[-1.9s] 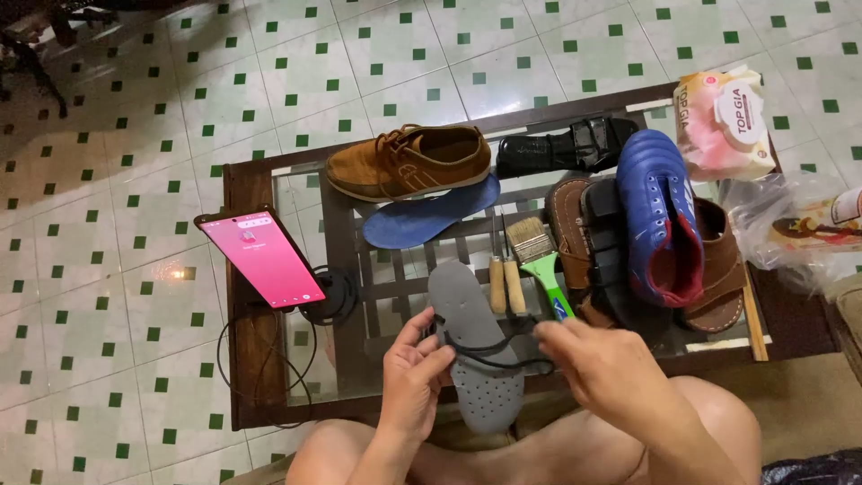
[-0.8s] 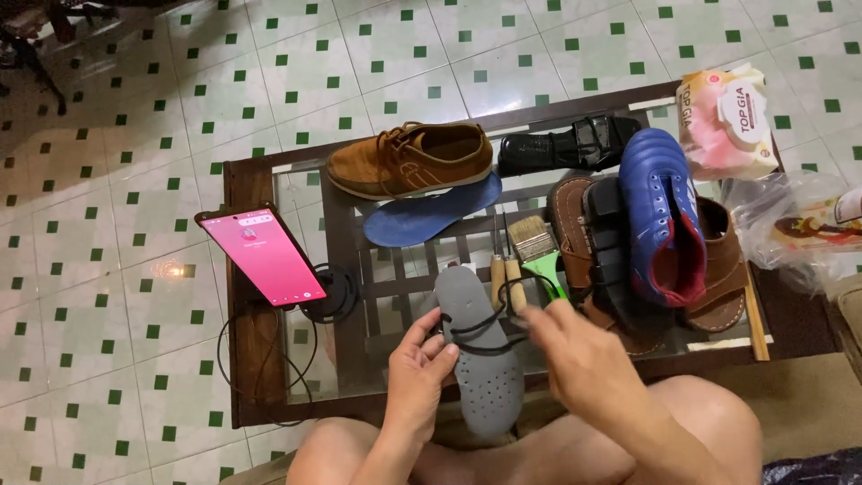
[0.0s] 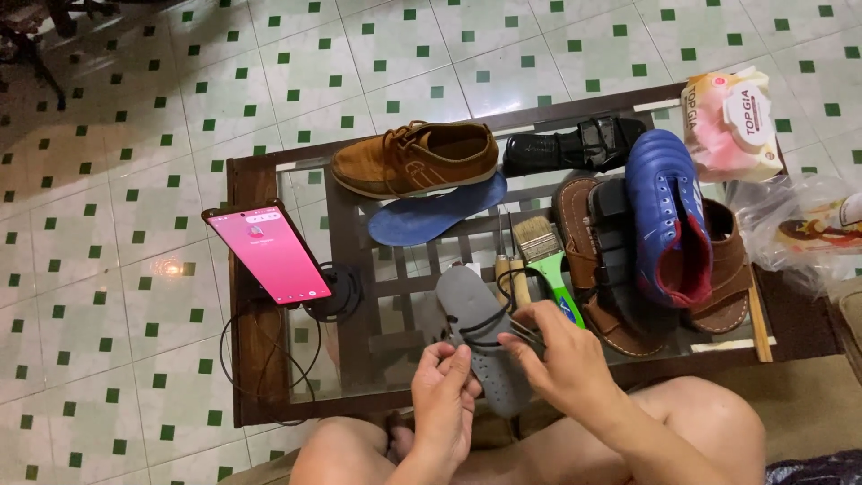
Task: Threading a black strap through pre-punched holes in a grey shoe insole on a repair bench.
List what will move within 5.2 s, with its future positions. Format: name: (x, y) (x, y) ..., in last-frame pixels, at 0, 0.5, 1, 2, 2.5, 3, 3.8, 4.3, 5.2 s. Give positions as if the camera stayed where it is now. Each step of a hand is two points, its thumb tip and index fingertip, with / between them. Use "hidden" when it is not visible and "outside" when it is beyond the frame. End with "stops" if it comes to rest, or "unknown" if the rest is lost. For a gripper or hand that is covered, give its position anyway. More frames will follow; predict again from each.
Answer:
grey perforated insole: (482, 337) (488, 338) (483, 330) (464, 321) (470, 321) (469, 321) (473, 322) (464, 315) (469, 306)
black strap: (498, 313) (500, 317) (489, 306) (485, 305) (485, 302) (486, 302) (489, 303) (485, 301) (495, 307)
small metal tool: (520, 327) (527, 324) (511, 335) (480, 357) (481, 360) (480, 355) stops
left hand: (462, 346)/(452, 357) (472, 354)/(460, 318) (469, 352)/(458, 315) (472, 359)/(455, 327) (473, 359)/(456, 327) (474, 359)/(459, 326) (477, 358)/(466, 328) (464, 353)/(441, 337) (459, 348)/(450, 333)
right hand: (506, 338)/(520, 322) (512, 329)/(513, 327) (534, 327)/(537, 314) (492, 372)/(500, 370) (492, 375)/(499, 370) (490, 372)/(498, 365) (499, 369)/(513, 375) (486, 368)/(495, 367) (487, 368)/(499, 369)

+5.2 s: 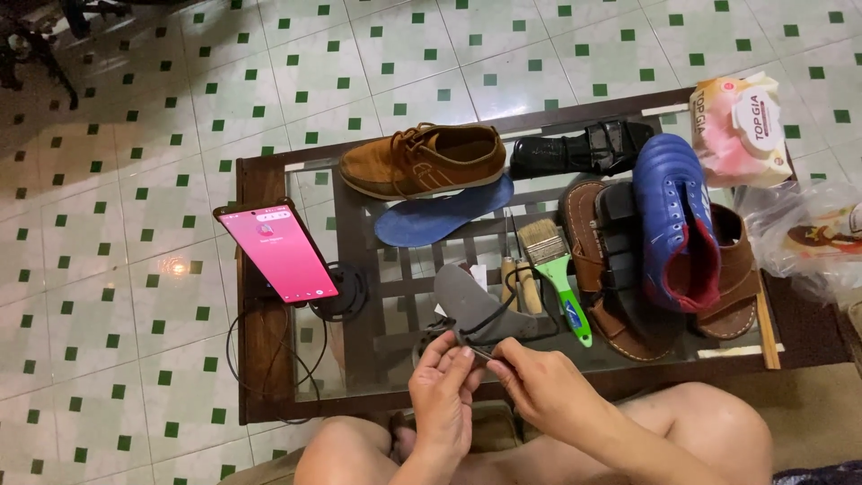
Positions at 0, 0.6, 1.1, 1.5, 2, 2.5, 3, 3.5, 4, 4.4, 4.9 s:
left hand: (465, 349)/(456, 334) (473, 349)/(471, 355) (474, 348)/(473, 329) (476, 351)/(477, 331) (476, 351)/(475, 332) (480, 353)/(482, 334) (477, 351)/(477, 333) (478, 353)/(474, 334) (481, 351)/(483, 339) (478, 349)/(479, 335) (479, 353)/(464, 337)

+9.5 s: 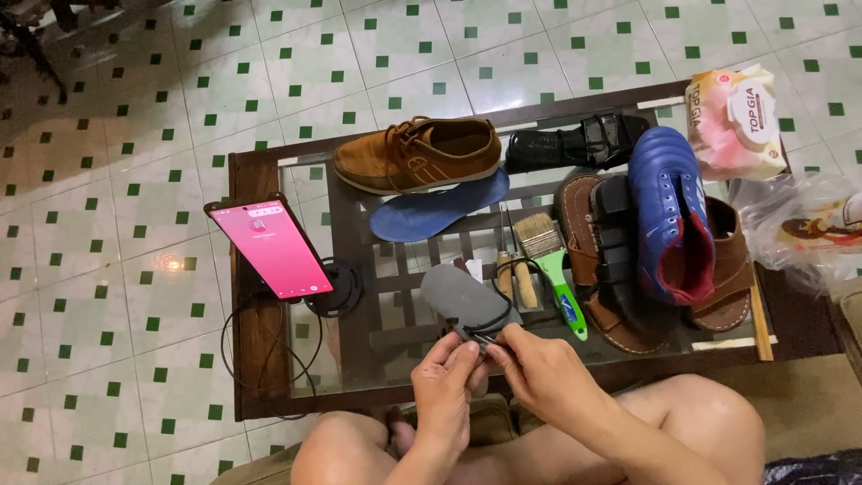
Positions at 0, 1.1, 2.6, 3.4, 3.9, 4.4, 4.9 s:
grey perforated insole: (469, 304) (469, 304) (472, 305) (486, 328) (504, 344) (502, 347) (482, 322)
black strap: (508, 307) (508, 306) (509, 306) (513, 316) (518, 334) (509, 316) (510, 313)
small metal tool: (485, 344) (488, 339) (486, 344) (535, 327) (548, 330) (519, 342) (492, 354)
left hand: (473, 345)/(474, 329) (473, 343)/(476, 328) (479, 348)/(476, 329) (476, 342)/(479, 346) (485, 350)/(490, 357) (475, 342)/(485, 340) (468, 340)/(471, 337)
right hand: (493, 353)/(510, 358) (494, 351)/(508, 354) (493, 351)/(515, 363) (530, 341)/(538, 323) (551, 332)/(559, 334) (556, 308)/(557, 302) (501, 366)/(516, 367)

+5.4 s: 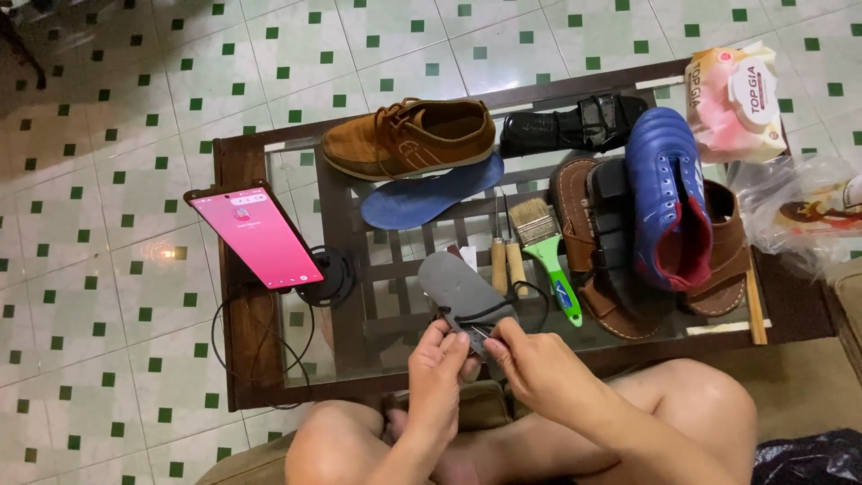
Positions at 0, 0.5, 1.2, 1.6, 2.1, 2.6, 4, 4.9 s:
left hand: (466, 332)/(469, 324) (468, 334)/(472, 327) (471, 335)/(480, 324) (468, 336)/(480, 321) (470, 338)/(477, 313) (470, 337)/(481, 317) (469, 337)/(480, 342) (466, 336)/(457, 361)

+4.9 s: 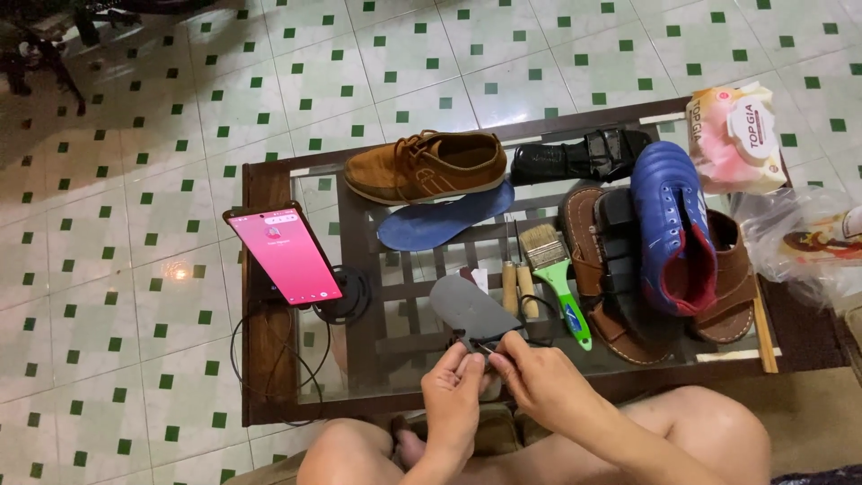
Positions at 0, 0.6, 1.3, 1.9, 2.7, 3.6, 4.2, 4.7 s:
grey perforated insole: (473, 314) (467, 312) (446, 315) (438, 304) (421, 291) (490, 304) stops
black strap: (515, 329) (507, 327) (476, 322) (469, 315) (476, 308) (517, 319) stops
small metal tool: (485, 350) (482, 353) (497, 357) (511, 361) (501, 376) (503, 346) stops
left hand: (479, 353)/(470, 376) (475, 353)/(477, 366) (447, 352)/(454, 369) (444, 343)/(447, 360) (431, 340)/(434, 331) (493, 345)/(498, 328) stops
right hand: (495, 362)/(510, 366) (492, 367)/(504, 365) (566, 383)/(507, 353) (555, 378)/(519, 358) (548, 382)/(502, 367) (516, 361)/(520, 363) stops

